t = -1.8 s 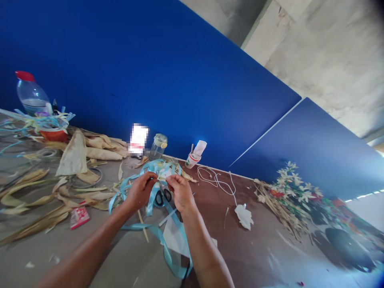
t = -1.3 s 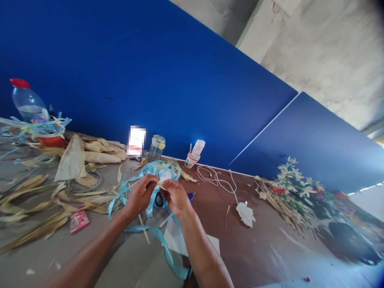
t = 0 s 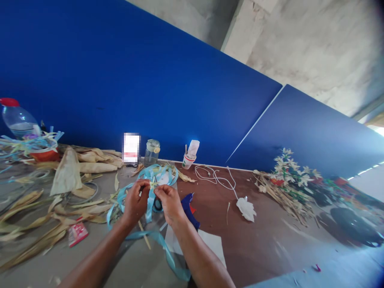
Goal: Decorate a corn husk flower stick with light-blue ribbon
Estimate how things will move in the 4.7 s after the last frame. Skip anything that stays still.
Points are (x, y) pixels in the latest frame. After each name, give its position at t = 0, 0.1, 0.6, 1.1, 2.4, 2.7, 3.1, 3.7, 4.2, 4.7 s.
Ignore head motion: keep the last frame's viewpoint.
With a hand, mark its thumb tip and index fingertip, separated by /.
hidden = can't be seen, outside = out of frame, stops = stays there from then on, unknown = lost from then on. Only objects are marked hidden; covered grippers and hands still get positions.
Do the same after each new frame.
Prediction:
right hand: (155, 189)/(155, 193) (155, 190)/(155, 194) (161, 184)/(158, 191) (156, 189)/(157, 193) (158, 179)/(161, 186) (161, 178)/(160, 186) (156, 186)/(157, 190) (158, 186)/(159, 188) (157, 184)/(160, 190) (166, 178)/(162, 193)

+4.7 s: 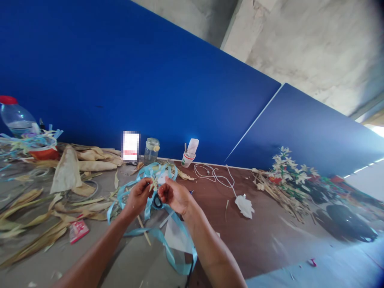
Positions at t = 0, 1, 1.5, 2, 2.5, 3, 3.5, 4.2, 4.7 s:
small corn husk flower: (155, 184) (159, 188) (158, 187) (159, 185) (159, 187) (161, 188) (161, 190) (160, 184) (172, 171)
left hand: (155, 184)/(154, 187) (157, 186)/(156, 189) (159, 187)/(158, 191) (158, 187)/(158, 191) (159, 188)/(159, 192) (160, 189)/(161, 192) (160, 191)/(160, 193) (159, 186)/(158, 187) (156, 185)/(156, 185)
right hand: (166, 176)/(162, 191) (164, 186)/(166, 191) (160, 188)/(163, 193) (164, 179)/(165, 185) (161, 184)/(164, 189) (161, 180)/(163, 183) (162, 180)/(163, 184) (158, 186)/(161, 186) (169, 177)/(171, 177)

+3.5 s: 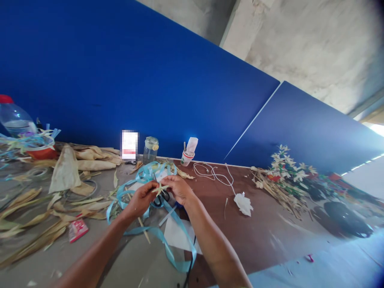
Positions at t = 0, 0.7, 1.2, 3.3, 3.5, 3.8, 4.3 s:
small corn husk flower: (160, 189) (159, 182) (171, 170) stops
light-blue ribbon: (147, 207) (147, 207) (147, 207) (144, 194) (144, 194) (136, 198) (128, 204)
left hand: (159, 190)/(159, 192) (157, 184)/(157, 186) (155, 184)/(155, 184) (129, 172)/(133, 176) (130, 172)/(134, 176) (130, 172)/(132, 174) (128, 169)/(129, 173)
right hand: (161, 179)/(162, 183) (157, 185)/(160, 185) (168, 176)/(170, 176) unknown

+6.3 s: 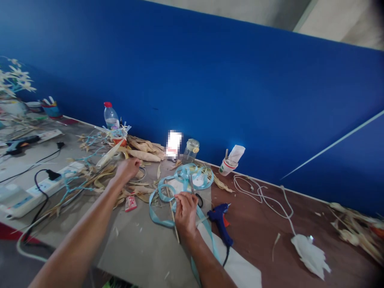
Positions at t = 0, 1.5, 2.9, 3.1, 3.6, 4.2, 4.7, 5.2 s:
light-blue ribbon: (168, 194) (170, 195) (174, 202) stops
narrow corn husk strip: hidden hidden hidden hidden hidden (179, 166) (180, 188) (187, 190)
right hand: (180, 199)/(174, 197) (179, 199)/(175, 197) (180, 198)/(178, 192) (182, 197)/(180, 191) (180, 199)/(177, 193) (185, 191)/(181, 188) (185, 189)/(186, 194) (187, 190)/(187, 196)

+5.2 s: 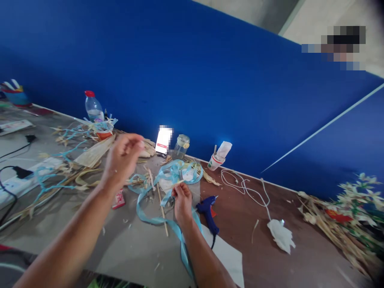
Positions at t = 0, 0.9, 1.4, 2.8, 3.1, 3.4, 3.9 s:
left hand: (150, 148)/(152, 147) (175, 189)/(170, 192) (172, 188)/(169, 191) (173, 190)/(170, 193) (171, 185)/(172, 190) (173, 190)/(171, 192) (171, 185)/(169, 187)
right hand: (177, 184)/(177, 190) (175, 183)/(175, 187) (171, 187)/(173, 185) (187, 179)/(189, 183) (186, 180)/(187, 183) (181, 181)/(183, 184) (183, 182)/(177, 184)

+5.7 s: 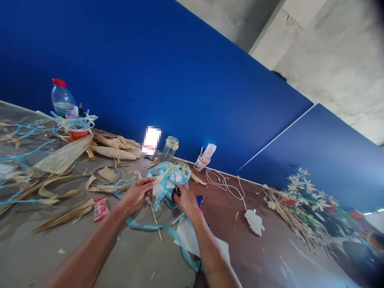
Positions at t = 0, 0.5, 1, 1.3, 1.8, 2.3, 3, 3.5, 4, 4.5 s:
narrow corn husk strip: (162, 175) (157, 173) (162, 173) (163, 175) (163, 179) (162, 179) (166, 189) (169, 191) (170, 193) (166, 191)
black-handled scissors: (176, 189) (172, 191) (168, 195) (165, 195) (165, 195) (165, 195) (177, 186) (181, 186) (183, 185) (179, 189)
left hand: (157, 182)/(158, 182) (152, 179)/(153, 178) (155, 178)/(152, 185) (157, 180)/(153, 186) (158, 181)/(154, 188) (158, 181)/(154, 189) (165, 188)/(163, 188) (168, 195)/(166, 192) (172, 193)/(168, 196) (165, 188)/(162, 191)
right hand: (177, 194)/(176, 187) (171, 195)/(167, 191) (167, 204)/(164, 197) (165, 206)/(161, 198) (164, 205)/(159, 199) (165, 203)/(161, 200) (171, 191)/(174, 183) (175, 189)/(179, 183) (175, 188)/(181, 183) (172, 191)/(177, 184)

